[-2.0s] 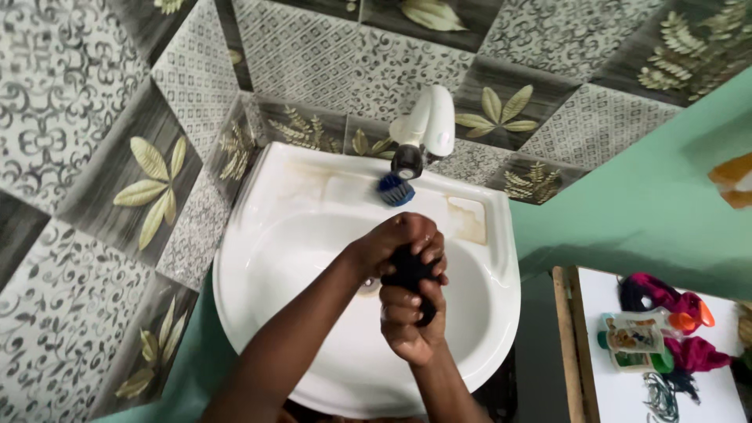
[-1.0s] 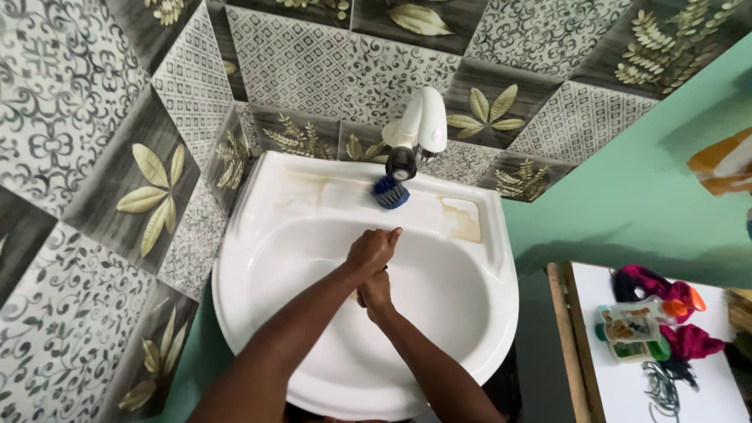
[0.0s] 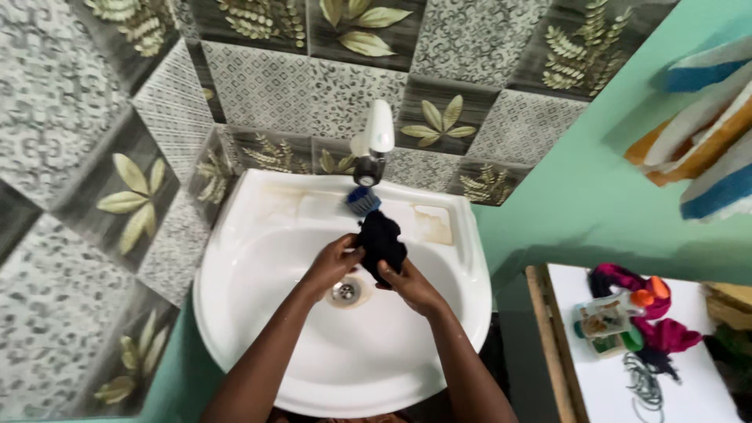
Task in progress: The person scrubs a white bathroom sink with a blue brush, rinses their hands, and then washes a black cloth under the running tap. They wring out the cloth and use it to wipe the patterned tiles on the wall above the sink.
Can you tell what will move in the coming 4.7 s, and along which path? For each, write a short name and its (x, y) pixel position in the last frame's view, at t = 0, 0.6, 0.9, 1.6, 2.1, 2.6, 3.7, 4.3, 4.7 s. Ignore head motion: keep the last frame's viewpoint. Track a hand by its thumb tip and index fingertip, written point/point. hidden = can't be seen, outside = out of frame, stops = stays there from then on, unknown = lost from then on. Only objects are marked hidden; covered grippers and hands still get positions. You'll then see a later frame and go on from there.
black cloth: (381, 247) (445, 274) (511, 221) (466, 216) (471, 267) (456, 240) (416, 260) (443, 240) (450, 247)
left hand: (362, 252)/(362, 243) (457, 227)/(443, 237) (427, 224)/(418, 231) (403, 240)/(401, 232) (441, 258)/(437, 249) (378, 225)/(370, 214) (337, 259)/(334, 267) (321, 234)/(324, 220) (460, 220)/(454, 220)
right hand: (381, 264)/(379, 253) (477, 243)/(462, 237) (530, 212)/(517, 189) (537, 177)/(542, 173) (513, 190)/(517, 188) (541, 167)/(545, 171) (524, 213)/(515, 209) (586, 172)/(584, 166) (467, 214)/(469, 191)

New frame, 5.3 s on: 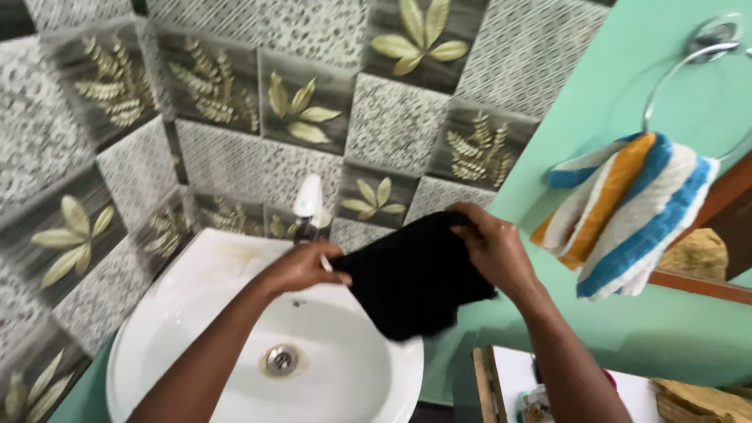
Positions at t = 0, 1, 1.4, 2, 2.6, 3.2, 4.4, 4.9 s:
black cloth: (414, 276) (435, 176) (518, 4) (512, 9) outside outside outside outside
left hand: (350, 282)/(344, 266) (440, 194)/(430, 157) (522, 8)/outside (505, 20)/outside outside outside outside outside
right hand: (457, 227)/(456, 203) (427, 182)/(461, 161) (513, 19)/outside (499, 27)/outside outside outside outside outside

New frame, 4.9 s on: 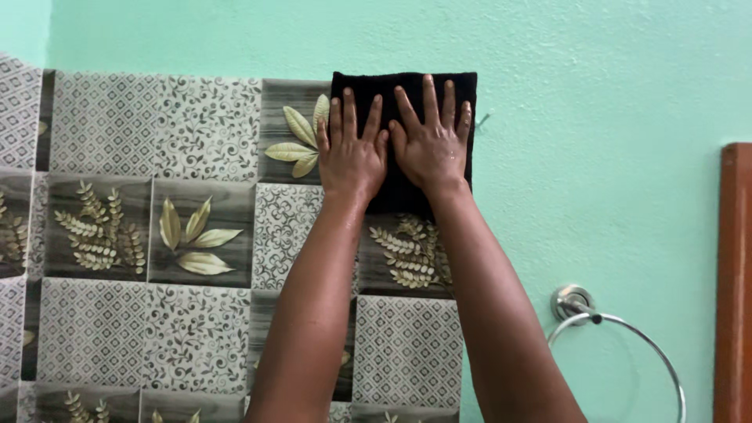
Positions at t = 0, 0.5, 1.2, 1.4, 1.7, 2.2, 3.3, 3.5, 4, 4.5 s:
black cloth: (397, 141) (365, 142) (318, 264) (308, 290) (296, 331) (309, 334) (399, 308) (401, 332) (410, 414) outside
left hand: (386, 133)/(378, 96) (348, 132)/(330, 92) (302, 253)/(282, 216) (292, 279)/(271, 242) (282, 323)/(263, 284) (301, 321)/(289, 280) (391, 302)/(384, 263) (392, 325)/(386, 286) (396, 411)/(395, 368) outside
right hand: (392, 127)/(398, 89) (354, 126)/(362, 89) (304, 256)/(318, 220) (294, 283)/(308, 245) (284, 327)/(297, 288) (305, 324)/(311, 284) (396, 299)/(413, 264) (399, 322)/(417, 288) (404, 408)/(426, 370) outside

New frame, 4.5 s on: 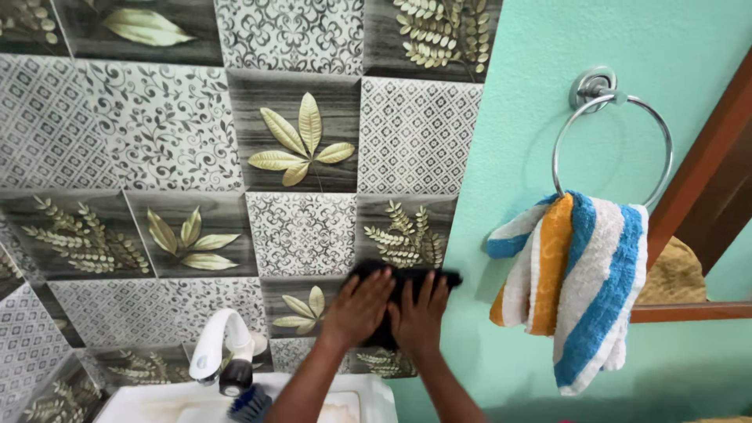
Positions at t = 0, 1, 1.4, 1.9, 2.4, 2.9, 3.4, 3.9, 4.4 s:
black cloth: (394, 302) (290, 119) (293, 218) (312, 316) (352, 340) (424, 212) (406, 322) (388, 336) (170, 201)
left hand: (384, 305)/(390, 278) (278, 118)/(249, 74) (282, 222)/(247, 199) (305, 319)/(276, 302) (354, 342)/(329, 317) (428, 209)/(416, 173) (410, 329)/(411, 303) (375, 347)/(378, 307) (177, 204)/(122, 151)
right hand: (390, 305)/(410, 281) (281, 110)/(280, 63) (280, 221)/(273, 183) (306, 315)/(295, 296) (363, 335)/(349, 316) (427, 207)/(440, 180) (409, 325)/(421, 309) (372, 346)/(393, 317) (169, 213)/(145, 162)

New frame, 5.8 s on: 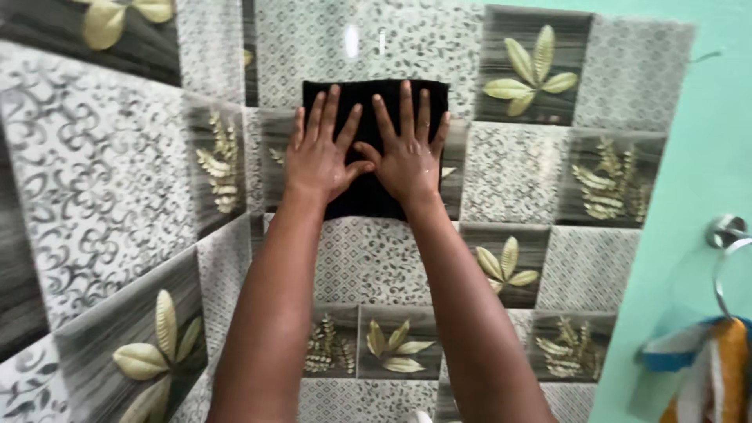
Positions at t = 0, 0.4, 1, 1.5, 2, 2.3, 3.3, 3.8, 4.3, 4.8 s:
black cloth: (369, 148) (362, 95) (367, 94) (307, 91) (321, 183) (332, 229) (350, 195) (332, 310) (319, 364) outside
left hand: (374, 168)/(358, 103) (348, 100)/(336, 61) (332, 71)/(337, 67) (290, 110)/(287, 69) (295, 203)/(287, 170) (312, 243)/(302, 217) (348, 180)/(332, 144) (330, 301)/(314, 270) (316, 359)/(298, 329) outside
right hand: (356, 146)/(378, 96) (350, 92)/(364, 40) unknown

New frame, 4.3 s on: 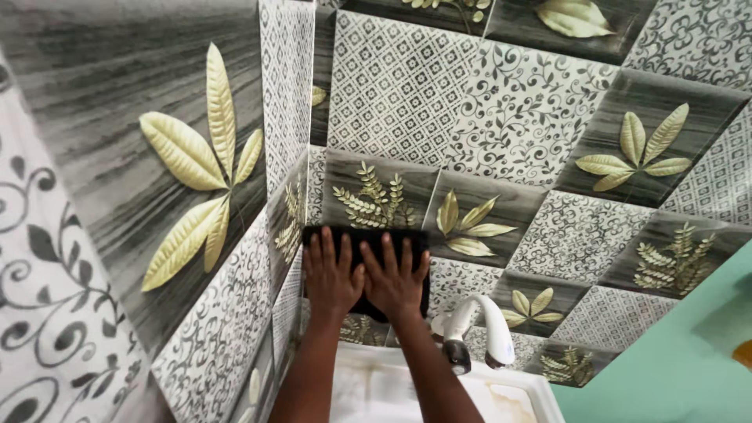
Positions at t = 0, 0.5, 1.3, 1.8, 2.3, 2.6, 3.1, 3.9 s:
black cloth: (365, 270) (366, 342) (481, 174) (461, 246) (420, 288) (368, 319) (381, 207) (411, 269)
left hand: (362, 265)/(345, 235) (368, 347)/(350, 319) (505, 179)/(534, 137) (486, 262)/(521, 229) (444, 303)/(480, 281) (389, 336)/(414, 321) (371, 197)/(372, 155) (416, 271)/(390, 238)
right hand: (364, 268)/(365, 244) (367, 349)/(366, 326) (496, 179)/(535, 163) (476, 251)/(515, 248) (429, 289)/(470, 294) (368, 318)/(405, 320) (368, 222)/(382, 182) (426, 291)/(419, 262)

